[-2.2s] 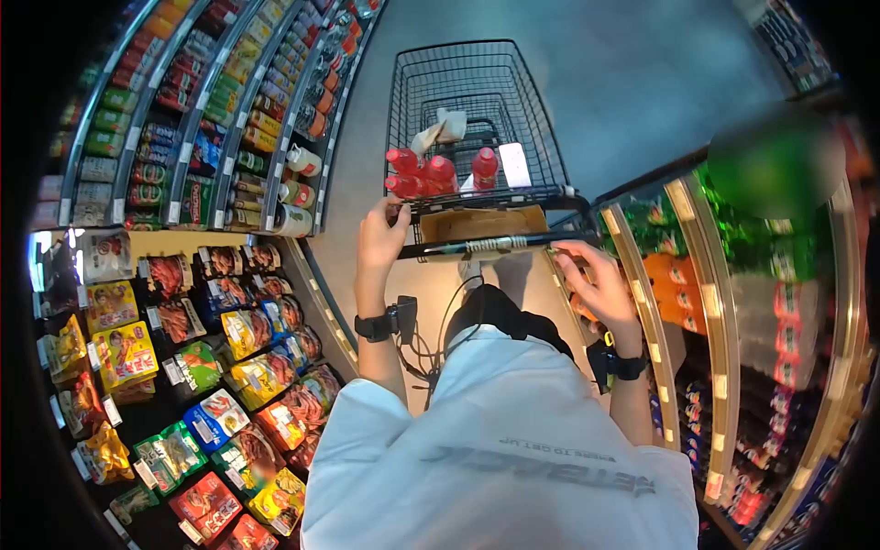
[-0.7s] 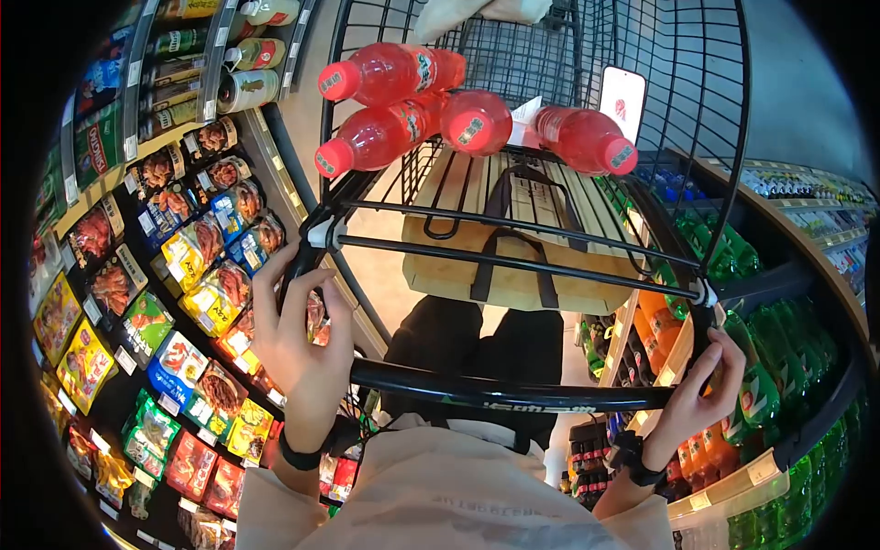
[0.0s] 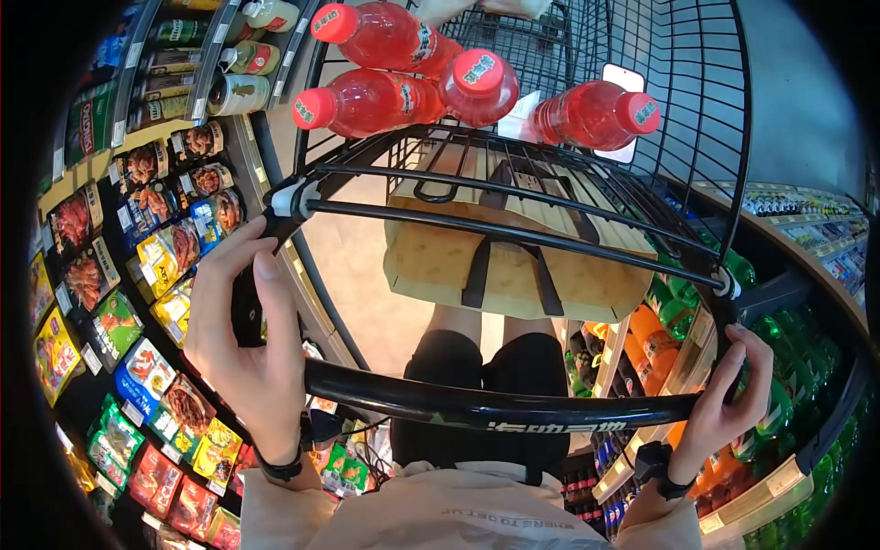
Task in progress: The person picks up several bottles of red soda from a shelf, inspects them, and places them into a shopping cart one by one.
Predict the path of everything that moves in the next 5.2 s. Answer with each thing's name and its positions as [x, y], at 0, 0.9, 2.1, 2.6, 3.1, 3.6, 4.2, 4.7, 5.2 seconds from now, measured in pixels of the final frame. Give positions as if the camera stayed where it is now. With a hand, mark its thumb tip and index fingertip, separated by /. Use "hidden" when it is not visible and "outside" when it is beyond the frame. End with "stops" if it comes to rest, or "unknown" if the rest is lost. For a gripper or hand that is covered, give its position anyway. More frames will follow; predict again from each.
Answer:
black wire shopping cart: [509, 179] [517, 171] [532, 153] [562, 160] [591, 121] [595, 135] [555, 59] [524, 33] [539, 43]
left hand: [258, 258]/[262, 246] [248, 257]/[259, 243] [257, 259]/[259, 243] [257, 260]/[252, 238] [253, 272]/[250, 239] [240, 273]/[247, 241] [255, 284]/[257, 272] [266, 248]/[249, 224] [259, 264]/[249, 223]
right hand: [740, 346]/[738, 335] [739, 349]/[737, 337] [732, 338]/[721, 337] [733, 343]/[718, 345] [720, 341]/[710, 351] [717, 333]/[707, 348] [738, 380]/[738, 380] [627, 478]/[625, 470] [619, 492]/[624, 485]

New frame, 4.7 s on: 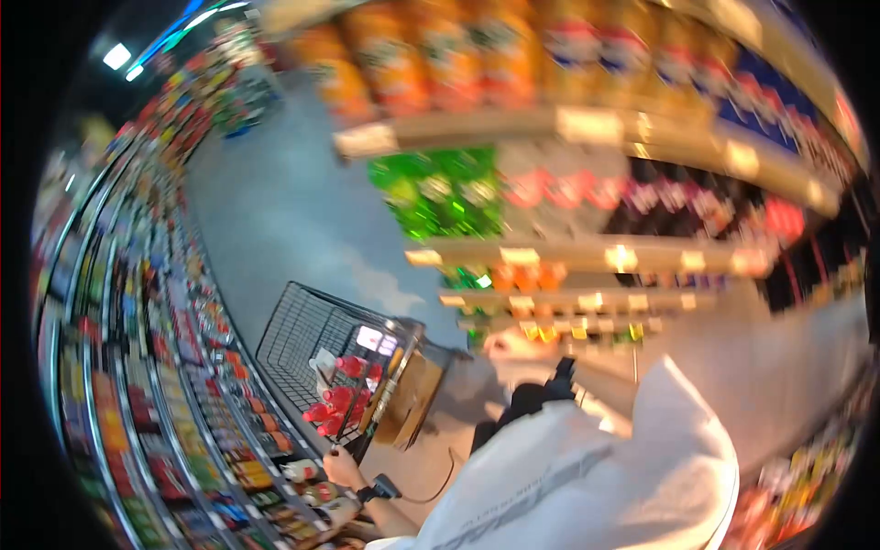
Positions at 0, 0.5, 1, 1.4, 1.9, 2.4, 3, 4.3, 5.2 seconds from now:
red soda bottle: hidden hidden hidden hidden [603, 263] [610, 288] [564, 365] [435, 381] [316, 345]
left hand: [334, 447]/[333, 453] [329, 441]/[328, 447] [414, 451]/[389, 451] [426, 483]/[403, 482] [424, 483]/[399, 479] [414, 459]/[399, 449] [557, 426]/[516, 384] [434, 431]/[394, 397] [298, 439]/[296, 438]
right hand: [488, 350]/[486, 352] [597, 321]/[595, 316] [616, 261]/[627, 251] [623, 239]/[621, 235] [596, 275]/[615, 258] [610, 298]/[617, 272] [584, 372]/[582, 340] [414, 353]/[422, 368] [301, 346]/[305, 336]

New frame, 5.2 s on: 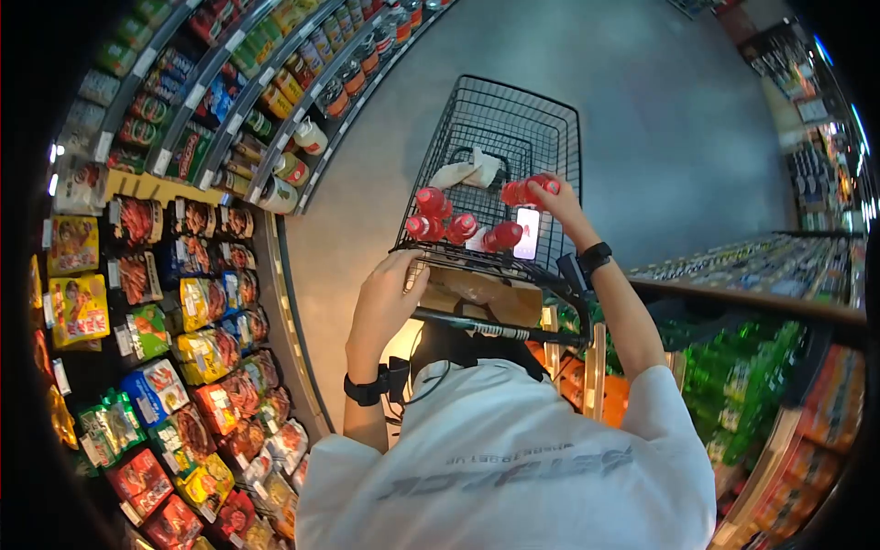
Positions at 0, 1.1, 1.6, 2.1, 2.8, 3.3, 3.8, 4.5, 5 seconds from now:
red soda bottle: [527, 191] [477, 203] [484, 211] stops
red soda bottle: hidden hidden hidden hidden hidden hidden hidden [618, 479] [610, 498]
left hand: [426, 271]/[420, 255] [437, 238]/[433, 221] [490, 247]/[499, 233] outside [472, 545]/[495, 543] [472, 532]/[488, 522] [516, 521]/[530, 509] [496, 527]/[512, 516] [487, 539]/[503, 532]
right hand: [531, 184]/[539, 177] [483, 220]/[480, 189] [548, 238]/[573, 197] [594, 422]/[615, 405] [573, 475]/[576, 468] [635, 448]/[638, 445] [633, 453]/[636, 452] [615, 475]/[626, 478] [599, 503]/[616, 505]

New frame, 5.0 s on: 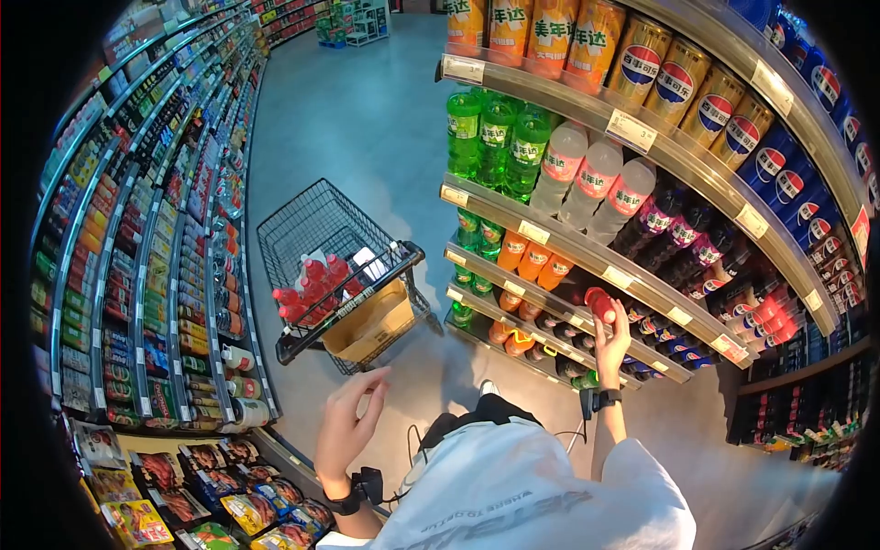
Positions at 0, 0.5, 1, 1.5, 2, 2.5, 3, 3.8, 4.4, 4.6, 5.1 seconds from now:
red soda bottle: [600, 304] [525, 331] [407, 351] [374, 374] [382, 319] [379, 296] [335, 305] [276, 333] [292, 254] [283, 213] [347, 223]
left hand: [383, 390]/[386, 371] [449, 395]/[433, 346] [388, 410]/[327, 370] [350, 436]/[310, 392] [368, 327]/[336, 293] [371, 273]/[344, 255] [315, 295]/[308, 266] [235, 360]/[235, 318] [259, 281]/[225, 260] [258, 269]/[234, 256] [269, 312]/[262, 316]
right hand: [599, 319]/[614, 301] [542, 331]/[552, 309] [346, 409]/[343, 328] [297, 438]/[274, 360] [325, 316]/[324, 283] [332, 246]/[333, 237] [271, 276]/[257, 237] [194, 349]/[183, 307] [237, 222]/[250, 231] [258, 179]/[271, 187] [325, 208]/[335, 207]

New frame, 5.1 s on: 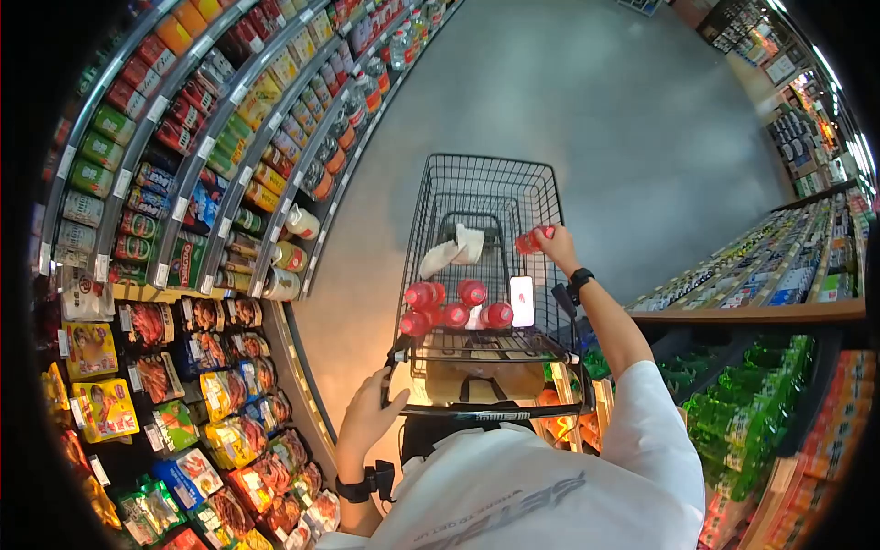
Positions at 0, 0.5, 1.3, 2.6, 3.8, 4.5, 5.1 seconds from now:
red soda bottle: [535, 239] [531, 238] [533, 240] [494, 273] stops
left hand: [408, 393]/[388, 369] [417, 385]/[396, 366] [428, 390]/[411, 366] [482, 431]/[471, 408] [538, 431]/[532, 414] [576, 469]/[577, 439] [564, 494]/[555, 469]
right hand: [537, 226]/[546, 230] [533, 234]/[543, 221] [536, 249]/[561, 221] [584, 491]/[581, 484] [594, 481]/[592, 475] [648, 493]/[652, 491] [645, 481]/[649, 478]

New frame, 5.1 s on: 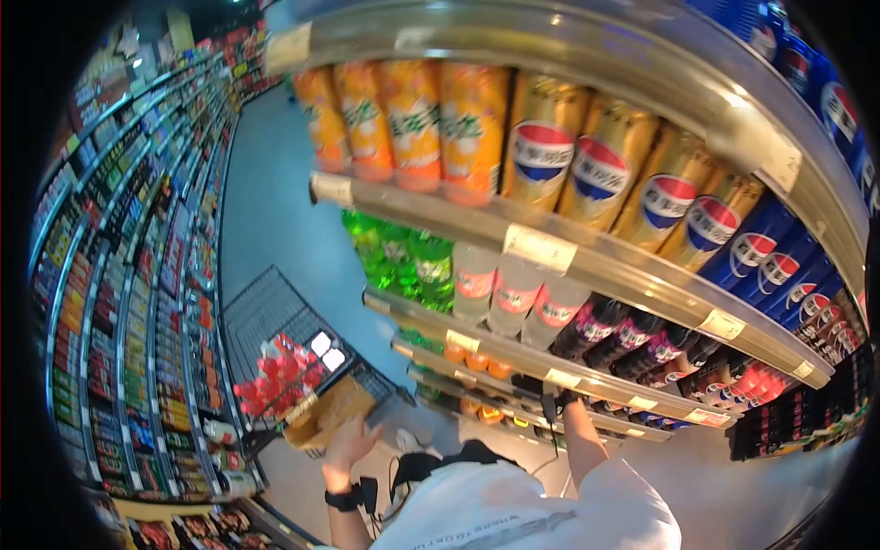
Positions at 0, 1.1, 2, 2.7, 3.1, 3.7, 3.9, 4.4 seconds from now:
red soda bottle: hidden [543, 401] [403, 407] [409, 391] [430, 413] [440, 427] [422, 424] [326, 436]
left hand: [381, 428]/[365, 417] [374, 418]/[378, 412] [386, 457]/[388, 408] [415, 446]/[417, 411] [430, 473]/[442, 449] [458, 477]/[460, 436] [451, 467]/[435, 418] [351, 487]/[364, 442]
right hand: [553, 364]/[558, 357] [532, 402]/[561, 390] [393, 410]/[408, 394] [374, 400]/[417, 349] [410, 431]/[418, 360] [433, 426]/[414, 364] [403, 415]/[398, 359] [311, 443]/[287, 381]

